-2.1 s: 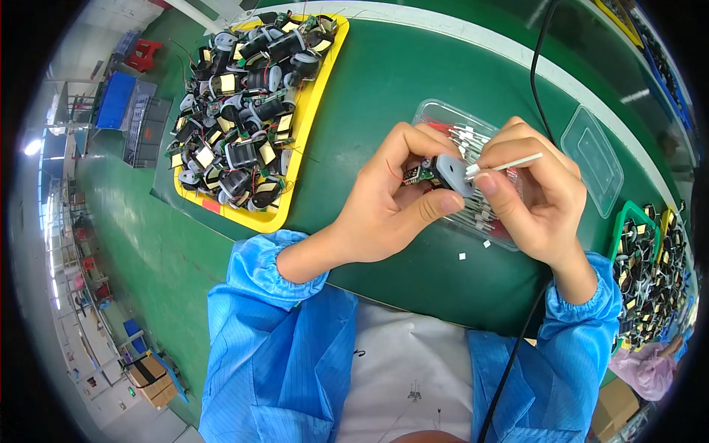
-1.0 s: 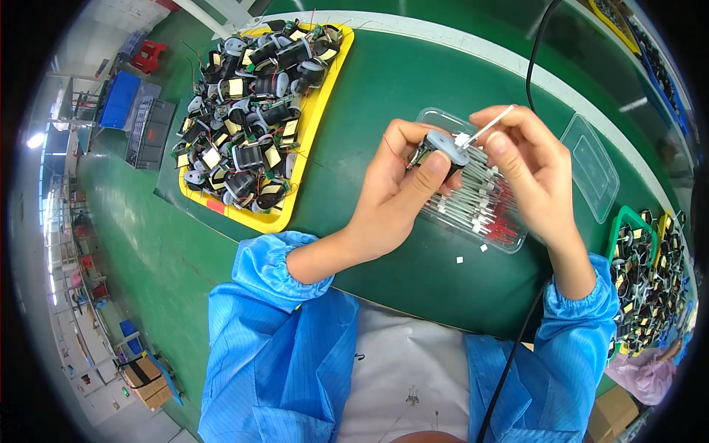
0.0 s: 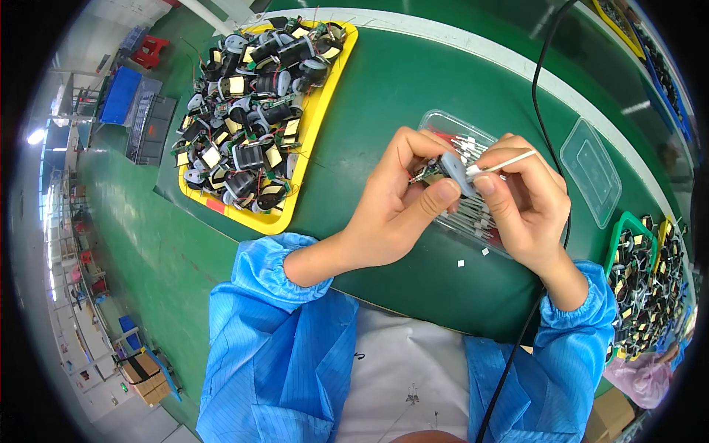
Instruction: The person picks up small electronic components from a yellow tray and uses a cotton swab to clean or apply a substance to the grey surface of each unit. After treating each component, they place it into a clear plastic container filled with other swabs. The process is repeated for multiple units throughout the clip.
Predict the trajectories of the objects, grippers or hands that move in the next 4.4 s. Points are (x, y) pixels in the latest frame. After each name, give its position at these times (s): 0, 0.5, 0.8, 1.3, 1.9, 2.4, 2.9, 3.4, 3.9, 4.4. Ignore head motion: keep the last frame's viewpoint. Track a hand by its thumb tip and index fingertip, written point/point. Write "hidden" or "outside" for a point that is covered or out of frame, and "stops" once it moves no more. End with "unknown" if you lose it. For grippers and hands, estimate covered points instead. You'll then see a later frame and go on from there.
black motor assembly with grey cap: (450, 173) (539, 97) (600, 81) stops
white stick with red wires: (502, 164) (601, 108) (625, 91) (611, 93) (611, 93) (611, 93) hidden hidden hidden hidden
black motor assembly with grey cap: (249, 156) (249, 156) (236, 155) (223, 123) (393, 150) (391, 158) (418, 172) (428, 197) (432, 202) (434, 202)
white stick with red wires: hidden hidden hidden hidden hidden (532, 158) (549, 122) (507, 224) (510, 232) (499, 253)
left hand: (454, 188)/(449, 163) (408, 129)/(360, 73) (261, 150)/(226, 155) (244, 107)/(226, 110) (422, 168)/(389, 89) (414, 170)/(411, 124) (413, 166)/(438, 124) (450, 234)/(452, 146) (452, 247)/(457, 153) (457, 249)/(460, 153)
right hand: (472, 180)/(478, 168) (567, 116)/(572, 93) (605, 76)/(601, 91) (606, 66)/(607, 74) (474, 219)/(480, 209) (537, 135)/(527, 144) (557, 123)/(534, 96) (475, 210)/(474, 195) (473, 224)/(474, 207) (472, 223)/(474, 211)

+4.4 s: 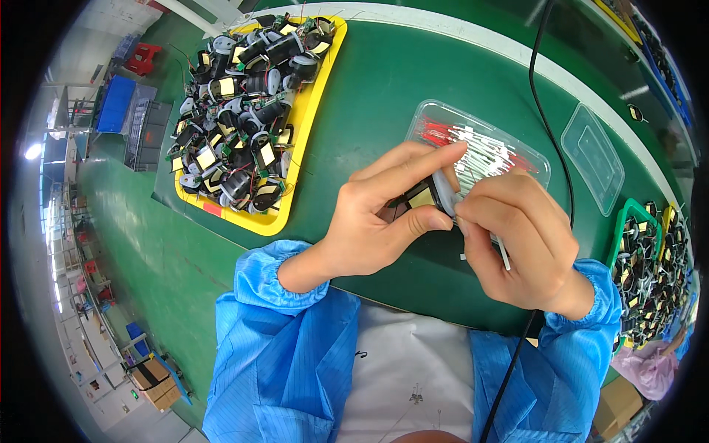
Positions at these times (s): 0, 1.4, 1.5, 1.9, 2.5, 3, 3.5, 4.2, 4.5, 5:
white stick with red wires: (501, 246) (509, 226) (510, 225) (509, 221) (506, 225) (517, 215) (512, 223) (505, 244) (505, 240) (513, 227)
left hand: (456, 242)/(456, 142) (442, 204)/(447, 164) (447, 203)/(451, 164) (436, 185)/(457, 160) (439, 191)/(457, 161) (433, 180)/(457, 155) (436, 192)/(456, 163) (435, 198)/(452, 159) (435, 196)/(453, 160) (435, 190)/(453, 156)
right hand: (471, 215)/(473, 202) (467, 199)/(470, 189) (468, 203)/(471, 190) (466, 201)/(470, 189) (465, 202)/(469, 191) (470, 201)/(477, 186) (469, 207)/(474, 192) (463, 210)/(471, 195) (465, 206)/(470, 195) (468, 199)/(470, 189)

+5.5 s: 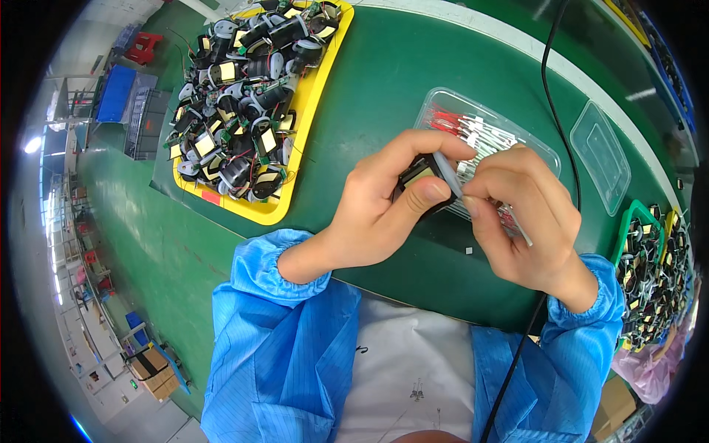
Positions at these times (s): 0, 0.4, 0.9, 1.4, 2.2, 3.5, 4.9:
white stick with red wires: (517, 223) (516, 231) (532, 225) (521, 221) (522, 236) (492, 263) (531, 225)
left hand: (451, 193)/(459, 147) (461, 195)/(464, 139) (447, 182)/(461, 139) (451, 183)/(464, 134) (442, 180)/(468, 148) (464, 213)/(476, 145) (461, 198)/(468, 132)
right hand: (475, 197)/(481, 185) (474, 197)/(481, 183) (484, 187)/(490, 176) (477, 189)/(482, 180) (478, 198)/(488, 185) (485, 233)/(488, 195) (485, 194)/(489, 182)

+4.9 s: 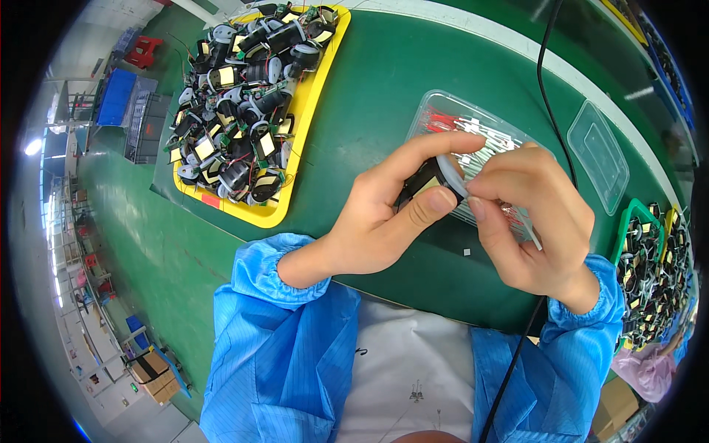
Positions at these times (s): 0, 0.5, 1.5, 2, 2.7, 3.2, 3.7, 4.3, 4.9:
white stick with red wires: (527, 225) (496, 260) (527, 233) (525, 212) (520, 226) (521, 210) (522, 233) (520, 240) (597, 160)
left hand: (456, 199)/(464, 133) (466, 219)/(466, 138) (465, 208)/(467, 140) (465, 209)/(470, 143) (465, 210)/(468, 142) (465, 222)/(466, 143) (463, 227)/(474, 150) (457, 200)/(470, 140) (461, 210)/(453, 124)
right hand: (481, 195)/(484, 182) (484, 239)/(486, 195) (484, 196)/(486, 187) (485, 199)/(486, 191) (485, 195)/(482, 187) (480, 205)/(480, 193) (485, 207)/(481, 201) (484, 194)/(484, 182) (567, 167)/(586, 106)

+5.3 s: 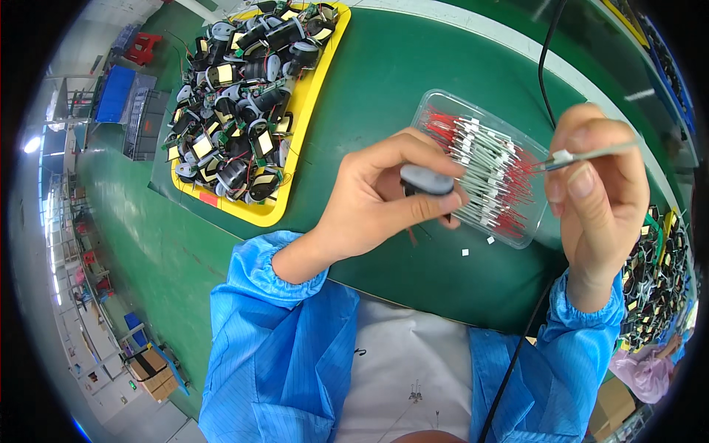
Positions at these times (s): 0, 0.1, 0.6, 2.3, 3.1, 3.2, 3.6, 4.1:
black motor assembly with grey cap: (427, 186) (423, 174) (415, 156) hidden (430, 187) (431, 189) (438, 178) (438, 188)
white stick with red wires: (576, 157) (569, 152) (555, 164) (530, 243) (532, 201) (524, 209) (499, 191) (501, 199)
left hand: (455, 205)/(456, 163) (449, 198)/(450, 147) (434, 177)/(433, 121) unknown
right hand: (575, 173)/(568, 131) (568, 167)/(557, 132) (558, 183)/(544, 140) (504, 237)/(530, 219) (518, 219)/(527, 188) (512, 221)/(523, 191) (485, 199)/(492, 175) (484, 210)/(491, 186)

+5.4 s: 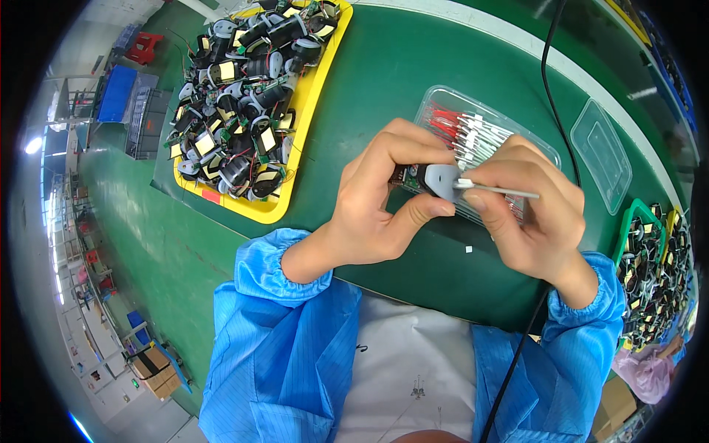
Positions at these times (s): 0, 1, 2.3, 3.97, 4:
black motor assembly with grey cap: (432, 179) (437, 188) (451, 178) (424, 260) (423, 262)
white stick with red wires: (495, 189) (496, 195) hidden (467, 304) (464, 305)
left hand: (457, 212)/(444, 157) (465, 216)/(444, 165) (460, 202)/(455, 156) (435, 275)/(477, 221) (430, 278)/(476, 227)
right hand: (467, 192)/(476, 175) (471, 193)/(478, 180) (479, 182)/(483, 166) (448, 262)/(435, 246) (445, 269)/(432, 253)

